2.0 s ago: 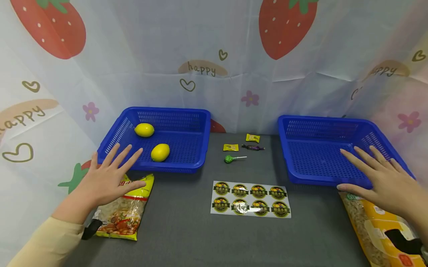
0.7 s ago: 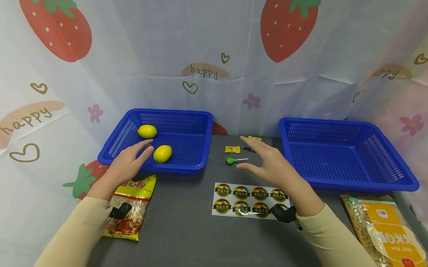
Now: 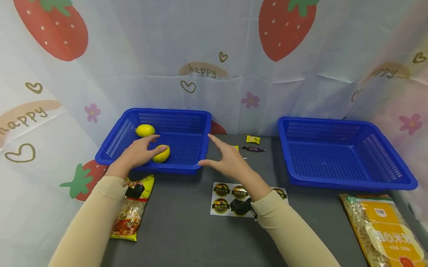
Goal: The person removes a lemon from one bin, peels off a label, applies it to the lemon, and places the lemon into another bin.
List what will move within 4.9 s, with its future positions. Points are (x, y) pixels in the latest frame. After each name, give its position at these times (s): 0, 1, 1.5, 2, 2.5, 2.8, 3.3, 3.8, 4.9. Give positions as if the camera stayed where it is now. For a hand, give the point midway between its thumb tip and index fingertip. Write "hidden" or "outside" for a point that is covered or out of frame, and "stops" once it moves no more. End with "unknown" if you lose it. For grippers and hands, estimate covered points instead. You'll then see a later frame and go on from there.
yellow lemon: (161, 154) (161, 153) (158, 144) (160, 140) (185, 148) (202, 153) (220, 160) (239, 167) (245, 171)
left hand: (165, 141) (165, 150) (162, 140) (163, 139) (179, 144) (195, 147) (213, 158) (230, 163) (235, 166)
right hand: (202, 147) (197, 154) (196, 155) (199, 152) (197, 150) (205, 151) (222, 159) (238, 165) (242, 167)

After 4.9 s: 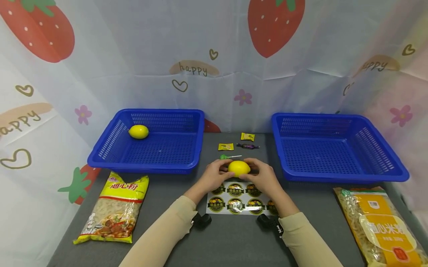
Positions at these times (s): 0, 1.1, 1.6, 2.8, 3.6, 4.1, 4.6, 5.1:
left hand: (230, 164) (231, 164) (231, 164) (231, 164) (217, 179) (217, 183) stops
right hand: (237, 165) (236, 165) (236, 165) (236, 164) (244, 186) stops

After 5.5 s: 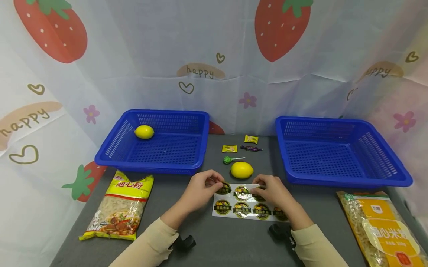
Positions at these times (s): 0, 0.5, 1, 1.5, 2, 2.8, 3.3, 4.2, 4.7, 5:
yellow lemon: (242, 171) (242, 171) (241, 170) (241, 168) (242, 176) (240, 181) (240, 182) (239, 185) stops
round black and gold sticker: (223, 188) (225, 189) (224, 187) (225, 185) (227, 181) (228, 180) (228, 181) (232, 184) stops
left hand: (220, 180) (223, 180) (223, 183) (223, 181) (227, 178) (228, 178) (229, 179) stops
right hand: (246, 185) (246, 183) (236, 166) (232, 164) (237, 165) (234, 171) (233, 173) (234, 175) stops

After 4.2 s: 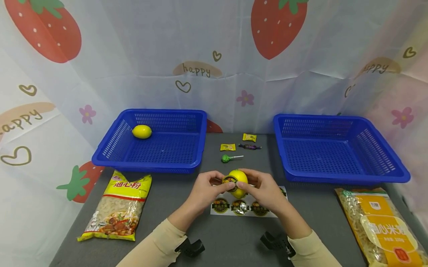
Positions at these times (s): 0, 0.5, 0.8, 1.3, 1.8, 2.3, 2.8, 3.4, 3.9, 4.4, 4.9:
round black and gold sticker: (230, 182) (233, 184) (234, 183) (235, 183) (240, 183) (241, 183) (240, 181) (238, 179) (239, 179) stops
left hand: (228, 180) (228, 180) (228, 180) (227, 180) (227, 179) (226, 179) (231, 171) stops
right hand: (232, 174) (234, 175) (234, 175) (234, 176) (237, 175) (239, 174) (239, 173) (254, 166) (290, 152) (339, 143) (378, 154)

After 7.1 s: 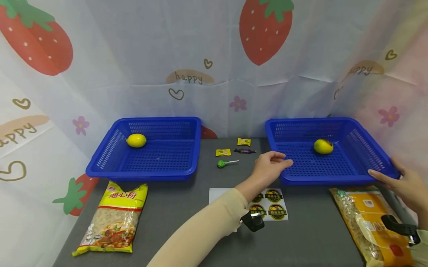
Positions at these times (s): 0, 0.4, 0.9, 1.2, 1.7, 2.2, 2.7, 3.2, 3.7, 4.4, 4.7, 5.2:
yellow lemon: (136, 140) (136, 140) (136, 140) (136, 140) (136, 140) (136, 140) (136, 140) (136, 140) (140, 140) (144, 141) (146, 142) (147, 132)
left hand: (282, 157) (280, 160) (247, 159) (222, 155) (189, 148) (160, 129) (145, 111) (143, 125) (146, 135) unknown
right hand: (369, 161) (373, 158) (358, 150) (322, 147) (274, 147) (231, 150) (195, 155) (192, 158) stops

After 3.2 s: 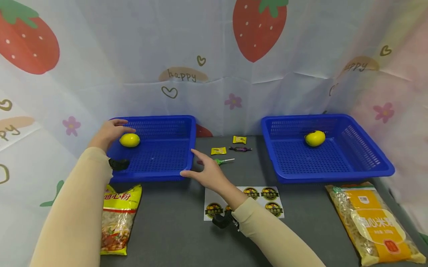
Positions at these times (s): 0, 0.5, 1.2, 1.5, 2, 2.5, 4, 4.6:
yellow lemon: (130, 140) (131, 140) (136, 142) (138, 142) (139, 132) (152, 145) (203, 167) (227, 168)
left hand: (135, 124) (139, 135) unknown

